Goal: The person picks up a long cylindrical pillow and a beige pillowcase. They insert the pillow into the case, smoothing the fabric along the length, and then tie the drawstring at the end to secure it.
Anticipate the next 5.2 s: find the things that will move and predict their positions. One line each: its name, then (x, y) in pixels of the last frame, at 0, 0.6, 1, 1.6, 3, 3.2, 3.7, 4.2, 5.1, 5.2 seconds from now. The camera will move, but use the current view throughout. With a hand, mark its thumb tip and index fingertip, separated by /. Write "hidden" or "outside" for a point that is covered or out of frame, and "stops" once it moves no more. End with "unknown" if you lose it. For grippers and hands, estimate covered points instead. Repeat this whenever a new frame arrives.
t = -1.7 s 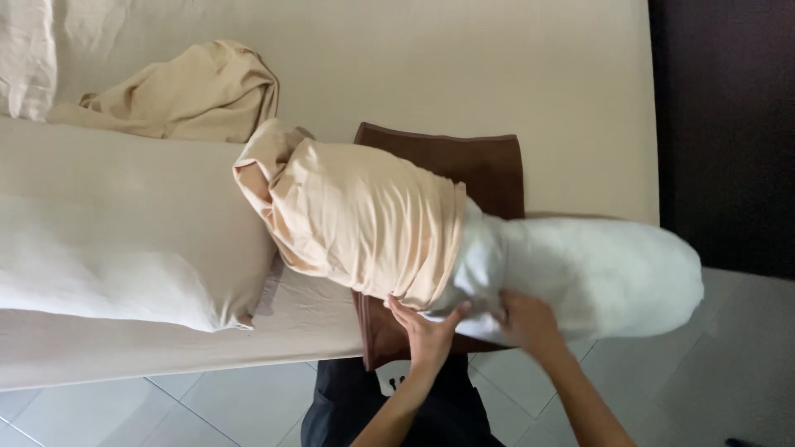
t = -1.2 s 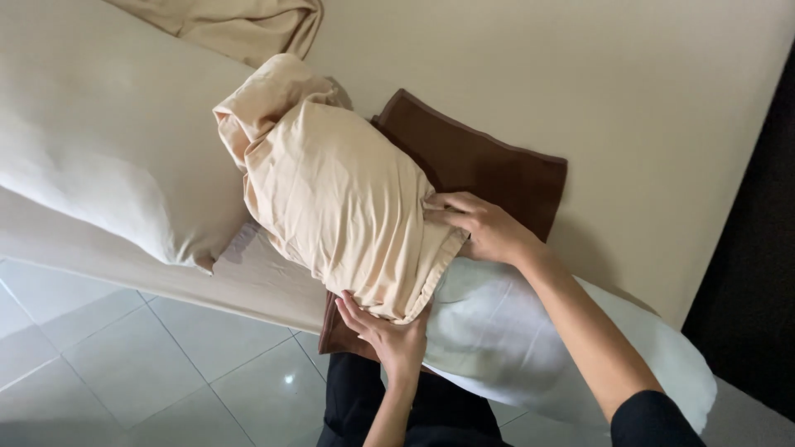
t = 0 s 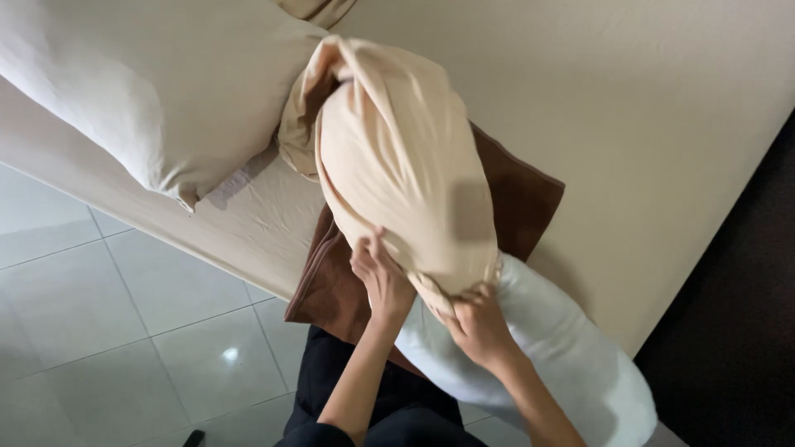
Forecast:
long white bolster pillow: (528, 335) (508, 294) (520, 268) (467, 316) (468, 345) (454, 353) (442, 367) (430, 312) (422, 304) (420, 307)
beige bolster pillowcase: (404, 174) (407, 157) (414, 130) (370, 155) (394, 147) (389, 173) (398, 175) (374, 157) stops
left hand: (414, 263)/(378, 228) (416, 283)/(382, 262) (462, 263)/(432, 256) (445, 294)/(439, 290) (482, 271)/(469, 236) (454, 298)/(445, 274) (377, 266)/(344, 238) (370, 268)/(356, 244) (303, 152)/(322, 158) (314, 162)/(324, 179)
right hand: (438, 314)/(448, 313) (414, 236)/(400, 221) (425, 226)/(423, 216) (399, 237)/(383, 206) (490, 330)/(507, 291) (477, 304)/(486, 246) (414, 321)/(423, 337) (394, 170)/(404, 170) (370, 199)/(377, 202) (372, 204)/(377, 204)

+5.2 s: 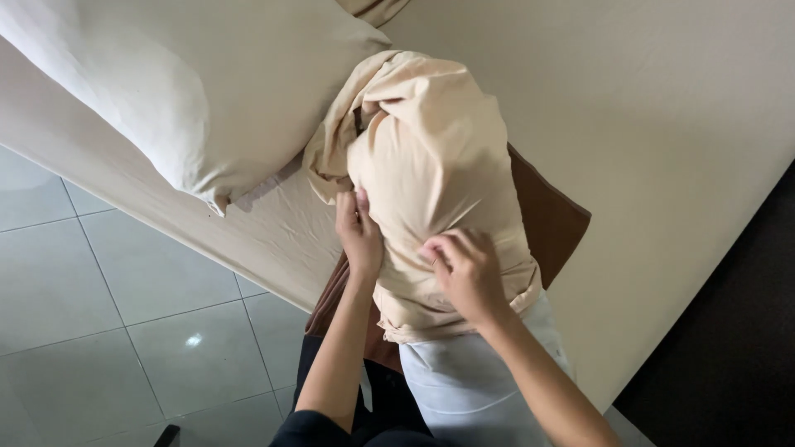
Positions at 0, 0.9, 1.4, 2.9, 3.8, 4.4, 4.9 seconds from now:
long white bolster pillow: (466, 370) (482, 379) (478, 386) (454, 415) (475, 370) (474, 374) (456, 398)
beige bolster pillowcase: (435, 199) (440, 208) (440, 207) (423, 194) (435, 196) (433, 162) (438, 201)
left hand: (361, 192)/(368, 210) (376, 239)/(388, 247) (384, 254)/(393, 265) (390, 344)/(392, 353) (405, 317)/(425, 262) (445, 315)/(391, 268) (402, 315)/(388, 324)
right hand: (422, 248)/(427, 249) (464, 246)/(464, 236) (453, 319)/(454, 279) (469, 351)/(468, 351) (547, 353)/(524, 368) (503, 275)/(504, 225) (499, 322)/(497, 325)

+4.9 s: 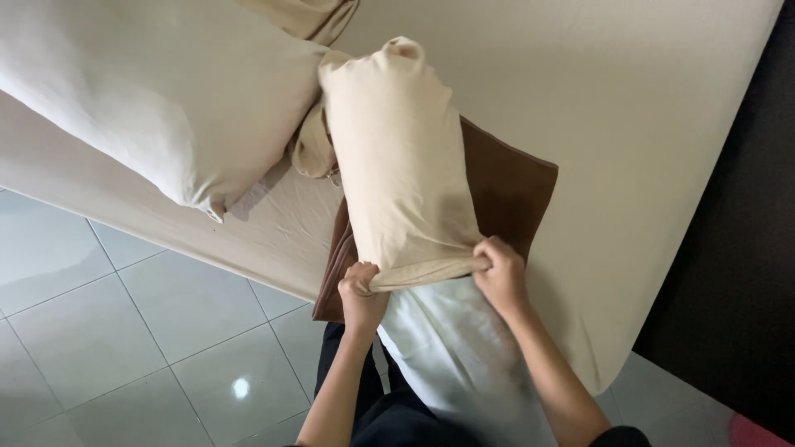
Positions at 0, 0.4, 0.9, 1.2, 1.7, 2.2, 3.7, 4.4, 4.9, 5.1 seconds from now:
long white bolster pillow: (453, 335) (463, 347) (472, 378) (489, 350) (529, 330) (530, 316) (486, 296) (496, 310) (498, 317) (509, 312)
beige bolster pillowcase: (400, 168) (383, 156) (421, 180) (405, 165) (471, 157) (475, 161) (409, 147) (432, 162) (433, 170) (428, 175)
left hand: (392, 275)/(381, 285) (435, 292)/(383, 265) (435, 331)/(419, 300) (463, 296)/(437, 268) (429, 251)/(415, 227) (475, 285)/(475, 277) (390, 257)/(374, 228) (388, 198)/(389, 215) (394, 219)/(395, 239) (420, 246)/(419, 249)
right hand: (480, 263)/(476, 264) (456, 252)/(450, 259) (458, 294)/(452, 278) (482, 288)/(481, 283) (442, 357)/(511, 315) (556, 241)/(554, 247) (412, 134)/(419, 126) (479, 177)/(486, 177) (491, 225)/(496, 221) (449, 228)/(438, 208)

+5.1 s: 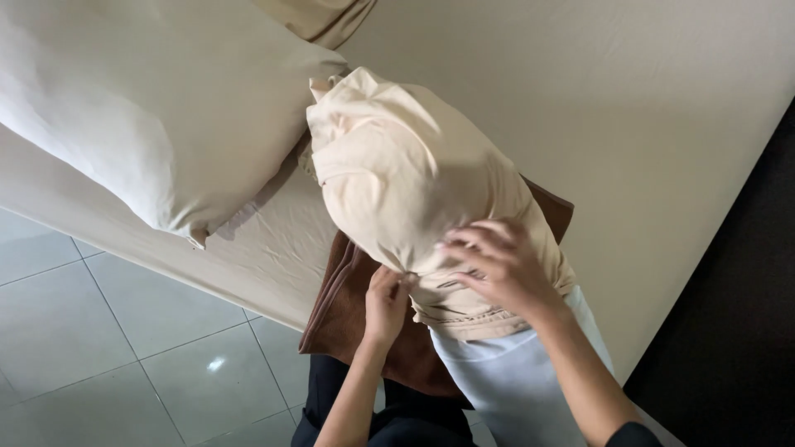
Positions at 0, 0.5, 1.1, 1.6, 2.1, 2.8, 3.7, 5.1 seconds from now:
long white bolster pillow: (509, 370) (502, 358) (572, 338) (534, 352) (524, 348) (593, 311) (605, 248) (567, 307)
beige bolster pillowcase: (435, 205) (423, 162) (373, 200) (387, 204) (399, 199) (421, 193) (425, 142) (385, 226)
left hand: (417, 279)/(415, 282) (367, 212)/(381, 211) (452, 256)/(434, 226) (415, 246)/(414, 242) (408, 230)/(345, 217) (346, 206)/(357, 203) (344, 180)/(351, 198) (451, 371)/(452, 323)
right hand: (453, 268)/(444, 248) (433, 273)/(436, 275) (440, 191)/(436, 186) (448, 226)/(449, 182) (461, 253)/(462, 248) (439, 254)/(439, 246) (394, 177)/(394, 175) (447, 358)/(452, 357)

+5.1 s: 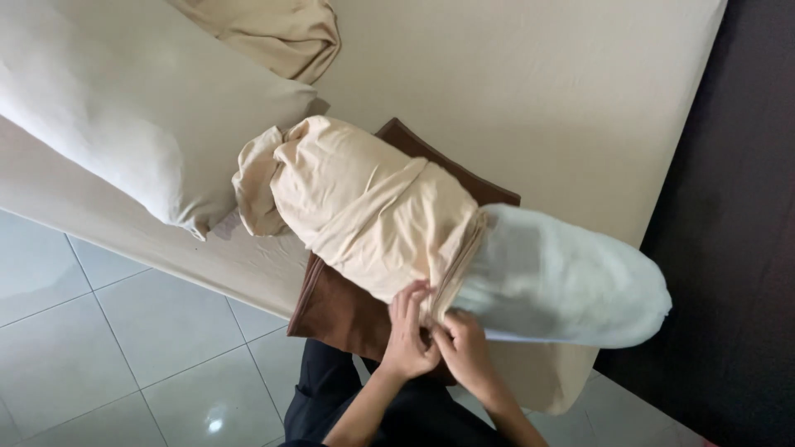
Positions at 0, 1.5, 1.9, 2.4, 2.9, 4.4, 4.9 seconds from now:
long white bolster pillow: (534, 273) (485, 350) (476, 388) (519, 393) (488, 381) (443, 354) (445, 379)
beige bolster pillowcase: (373, 211) (385, 213) (428, 219) (427, 232) (419, 223) (376, 176) (400, 191)
left hand: (435, 336)/(433, 291) (440, 326)/(437, 306) (410, 334)/(407, 311) (406, 337)/(385, 306) (420, 358)/(408, 332) (362, 292)/(354, 285) (358, 283)/(345, 285)
right hand: (432, 329)/(438, 328) (482, 280)/(465, 241) (490, 356)/(494, 333) (469, 392)/(456, 377) (516, 322)/(532, 324) (459, 282)/(461, 283) (472, 343)/(481, 345)

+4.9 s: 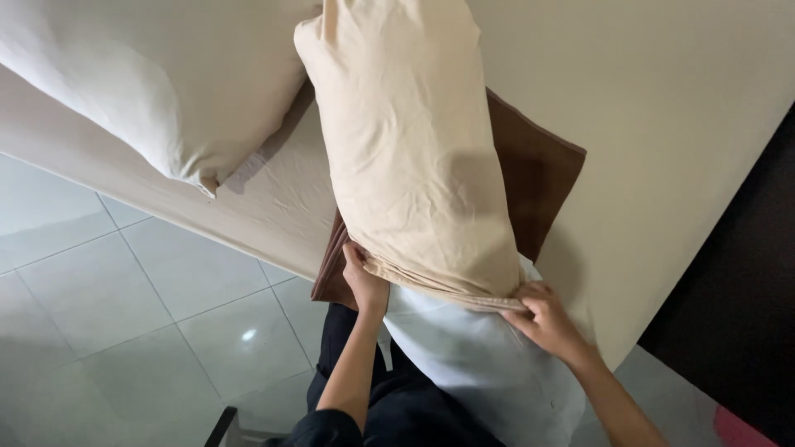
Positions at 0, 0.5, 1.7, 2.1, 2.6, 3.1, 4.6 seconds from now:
long white bolster pillow: (472, 348) (524, 335) (495, 331) (428, 311) (369, 341) (361, 329) (399, 317)
beige bolster pillowcase: (416, 149) (428, 148) (422, 141) (377, 84) (352, 54) (330, 48) (381, 31)
left hand: (376, 250)/(364, 253) (412, 298)/(402, 317) (442, 279)/(389, 258) (371, 235)/(361, 222) (358, 195)/(331, 182) (366, 255)/(323, 241) (327, 148)/(321, 130)
right hand: (500, 311)/(511, 312) (441, 293)/(491, 268) (541, 260)/(540, 279) (448, 319)/(474, 343) (308, 318)/(317, 311) (403, 150)/(399, 152) (441, 221)/(455, 255)

